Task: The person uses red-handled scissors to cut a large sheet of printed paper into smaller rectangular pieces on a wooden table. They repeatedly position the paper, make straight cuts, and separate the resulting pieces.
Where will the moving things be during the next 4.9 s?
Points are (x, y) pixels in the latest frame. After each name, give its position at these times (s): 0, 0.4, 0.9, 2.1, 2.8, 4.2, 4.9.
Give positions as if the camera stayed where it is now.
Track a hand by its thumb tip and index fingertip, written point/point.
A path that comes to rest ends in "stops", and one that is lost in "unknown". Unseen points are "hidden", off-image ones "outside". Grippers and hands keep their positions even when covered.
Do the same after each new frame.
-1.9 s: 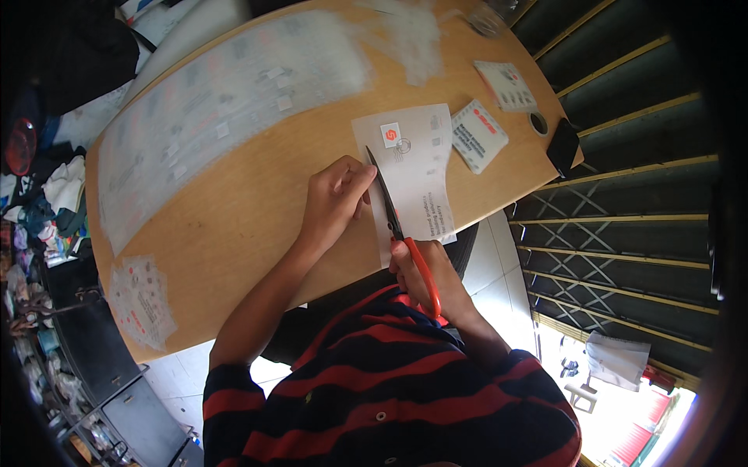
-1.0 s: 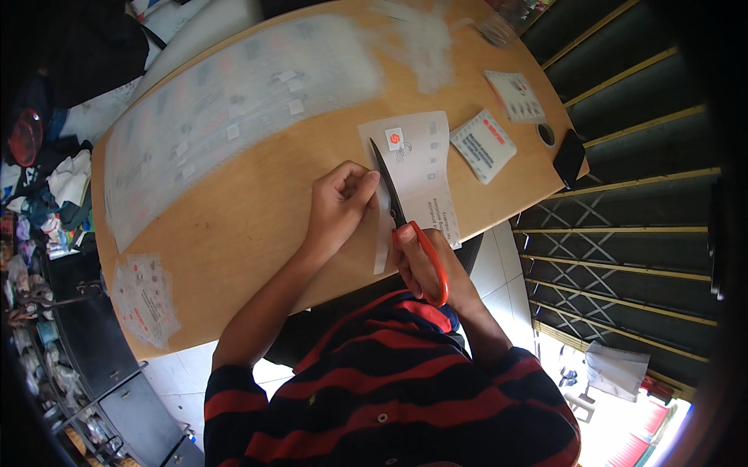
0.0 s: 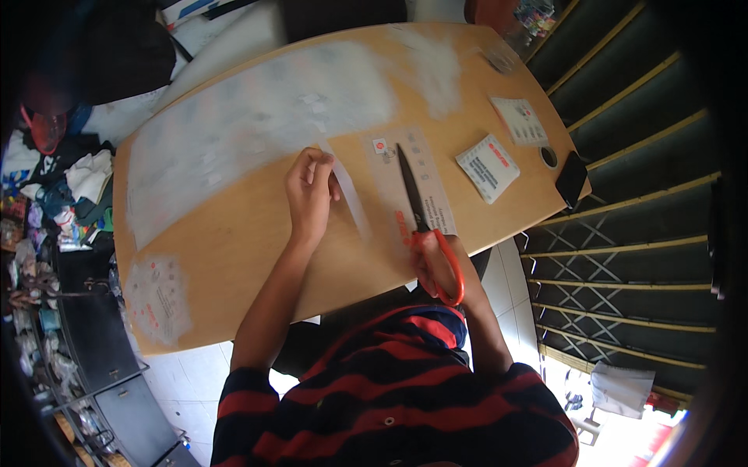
red-handled scissors: (423, 225) (437, 229) (448, 232) (432, 338) (424, 324) (420, 310) (412, 302)
translucent sheet with red logo and text: (407, 196) (407, 196) (407, 196) (370, 243) (363, 245) (360, 250) (362, 256)
narrow translucent paper strip: (346, 187) (344, 165) (439, 105) hidden hidden hidden hidden
left hand: (330, 157)/(332, 166) (315, 125)/(314, 124) (420, 73)/(407, 69) (362, 299)/(363, 284) (363, 295)/(366, 282) (366, 293)/(366, 286) (366, 295)/(368, 292)
right hand: (429, 224)/(424, 274) (453, 229)/(429, 270) (471, 229)/(432, 267) (437, 354)/(434, 357) (426, 336)/(428, 347) (416, 318)/(433, 341) (409, 308)/(425, 333)

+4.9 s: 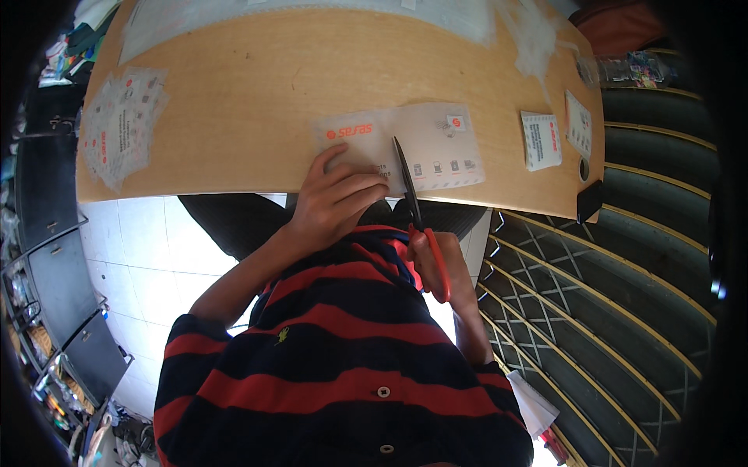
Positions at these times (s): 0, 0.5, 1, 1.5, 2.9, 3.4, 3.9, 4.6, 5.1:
red-handled scissors: (418, 224) (412, 213) (409, 198) (394, 200) (501, 39) (484, 27) (472, 24) (488, 25) (509, 74)
translucent sheet with red logo and text: (392, 149) (387, 146) (358, 152) (342, 155) (107, 128) hidden hidden hidden hidden
long translucent sheet with striped border: hidden hidden hidden hidden hidden outside outside hidden (259, 151)
left hand: (375, 195)/(381, 191) (374, 197)/(380, 191) (371, 199)/(377, 195) (349, 197)/(355, 193) (190, 37)/(171, 9) outside outside unknown
right hand: (418, 229)/(413, 263) (405, 217)/(407, 254) (403, 200)/(404, 242) (386, 215)/(393, 238) (493, 40)/(474, 55) (466, 32)/(478, 51) (454, 29)/(473, 41) (474, 27)/(485, 47) (505, 85)/(464, 100)

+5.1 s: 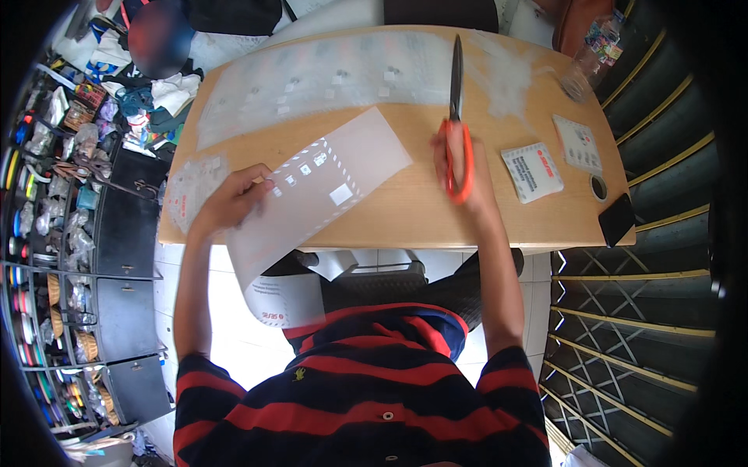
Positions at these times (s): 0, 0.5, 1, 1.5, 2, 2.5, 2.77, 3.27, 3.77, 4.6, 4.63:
red-handled scissors: (456, 119) (469, 306) (509, 175) (458, 191) (486, 187) (499, 235) (451, 293) (463, 284) (459, 275) stops
long translucent sheet with striped border: (286, 216) (368, 199) (363, 218) (352, 212) (378, 216) (378, 207) (360, 214) (376, 234) (375, 240) stops
left hand: (270, 186)/(270, 195) (361, 168)/(361, 159) (375, 171)/(392, 165) (365, 178)/(361, 181) (409, 189)/(423, 168) (402, 175)/(403, 178) (393, 175)/(391, 178) (409, 205)/(414, 195) (409, 206)/(406, 200) stops
right hand: (447, 128)/(434, 157) (473, 318)/(443, 319) (463, 198)/(480, 180) (414, 233)/(439, 208) (447, 205)/(460, 197) (496, 257)/(469, 250) (437, 317)/(439, 307) (457, 310)/(461, 308) (452, 292)/(466, 300) (447, 289)/(466, 299) (446, 289)/(465, 298)

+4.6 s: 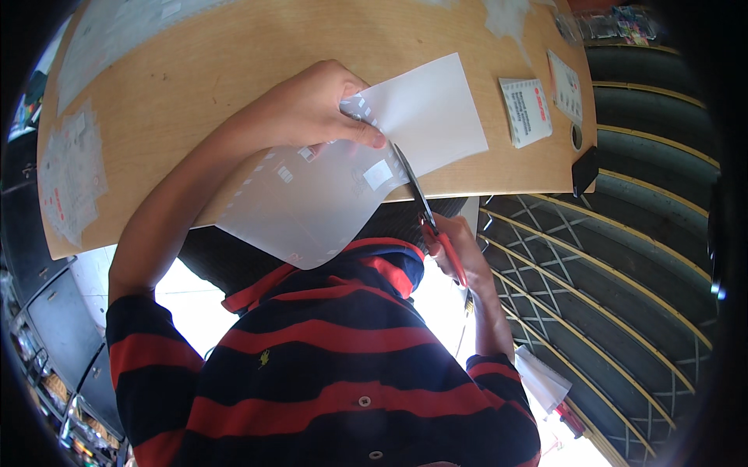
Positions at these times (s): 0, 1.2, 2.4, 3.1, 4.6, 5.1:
red-handled scissors: (431, 222) (419, 208) (424, 204) (419, 204) (412, 201) (480, 183)
long translucent sheet with striped border: (327, 196) (315, 204) (325, 207) (323, 212) (317, 221) (309, 202)
blank translucent paper offcut: hidden hidden hidden hidden (406, 131) (511, 49)
left hand: (380, 146)/(369, 132) (379, 149)/(373, 138) (371, 153)/(382, 109) (367, 161)/(385, 107) (367, 164)/(384, 106) (349, 154)/(388, 69)
right hand: (432, 254)/(437, 245) (405, 237)/(422, 236) (438, 240)/(440, 240) (427, 239)/(430, 242) (413, 233)/(423, 244) (474, 212)/(441, 223)

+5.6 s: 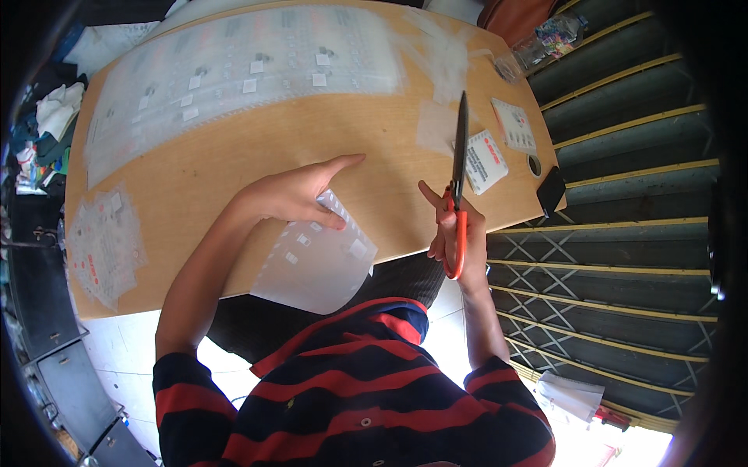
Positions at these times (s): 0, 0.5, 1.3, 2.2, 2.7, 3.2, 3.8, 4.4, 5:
red-handled scissors: (457, 195) (467, 175) (549, 155) (385, 283) (375, 280) (374, 280) (378, 277) (383, 266) (386, 263)
long translucent sheet with striped border: (318, 259) (369, 205) (428, 126) (405, 164) (400, 167) (402, 166) (405, 169) (411, 171) (416, 170)
left hand: (338, 223)/(360, 158) (365, 184)/(363, 122) (314, 155)/(317, 147) (333, 159)/(325, 161) (329, 163)/(321, 165) (330, 162)/(323, 165) (338, 170)/(327, 173) (349, 183)/(341, 182) (354, 187)/(338, 192)
right hand: (434, 207)/(432, 218) (415, 190)/(445, 202) (570, 124)/(565, 135) (377, 308)/(386, 305) (357, 305)/(375, 300) (359, 298)/(375, 306) (358, 301)/(379, 304) (372, 288)/(384, 302) (368, 288)/(390, 297)

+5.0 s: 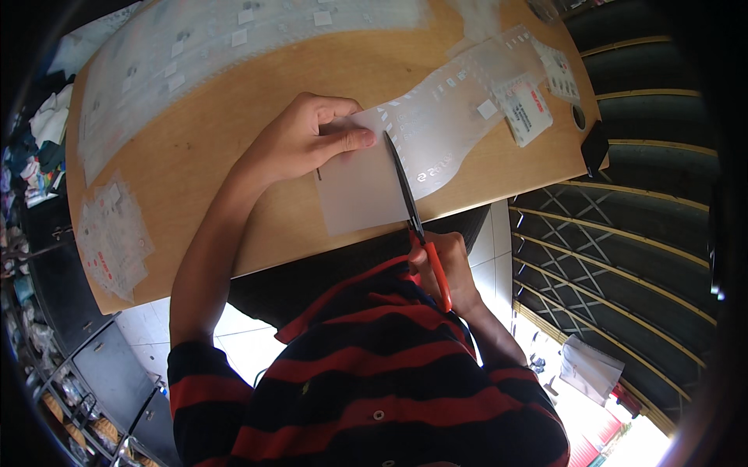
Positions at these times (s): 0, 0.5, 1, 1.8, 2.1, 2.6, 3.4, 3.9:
red-handled scissors: (417, 224) (419, 223) (414, 221) (382, 258) (390, 281) (430, 282) (436, 288) (426, 279)
long translucent sheet with striped border: (450, 117) (453, 114) (457, 112) (472, 105) (472, 105) (472, 105) (385, 145) (380, 158)
translucent paper offcut with black mark: hidden (360, 192) (358, 193) (323, 68) outside outside stops
left hand: (376, 139)/(357, 145) (376, 149)/(357, 152) (378, 153)/(351, 156) (299, 30)/(291, 37) outside (410, 58)/(400, 23) (290, 229)/(313, 202) (331, 246)/(341, 228)
right hand: (398, 255)/(422, 262) (400, 252)/(424, 260) (393, 245)/(417, 259) (377, 283)/(389, 286) (388, 308)/(396, 300) (435, 316)/(429, 303) (452, 329)/(441, 311) (442, 312)/(441, 310)

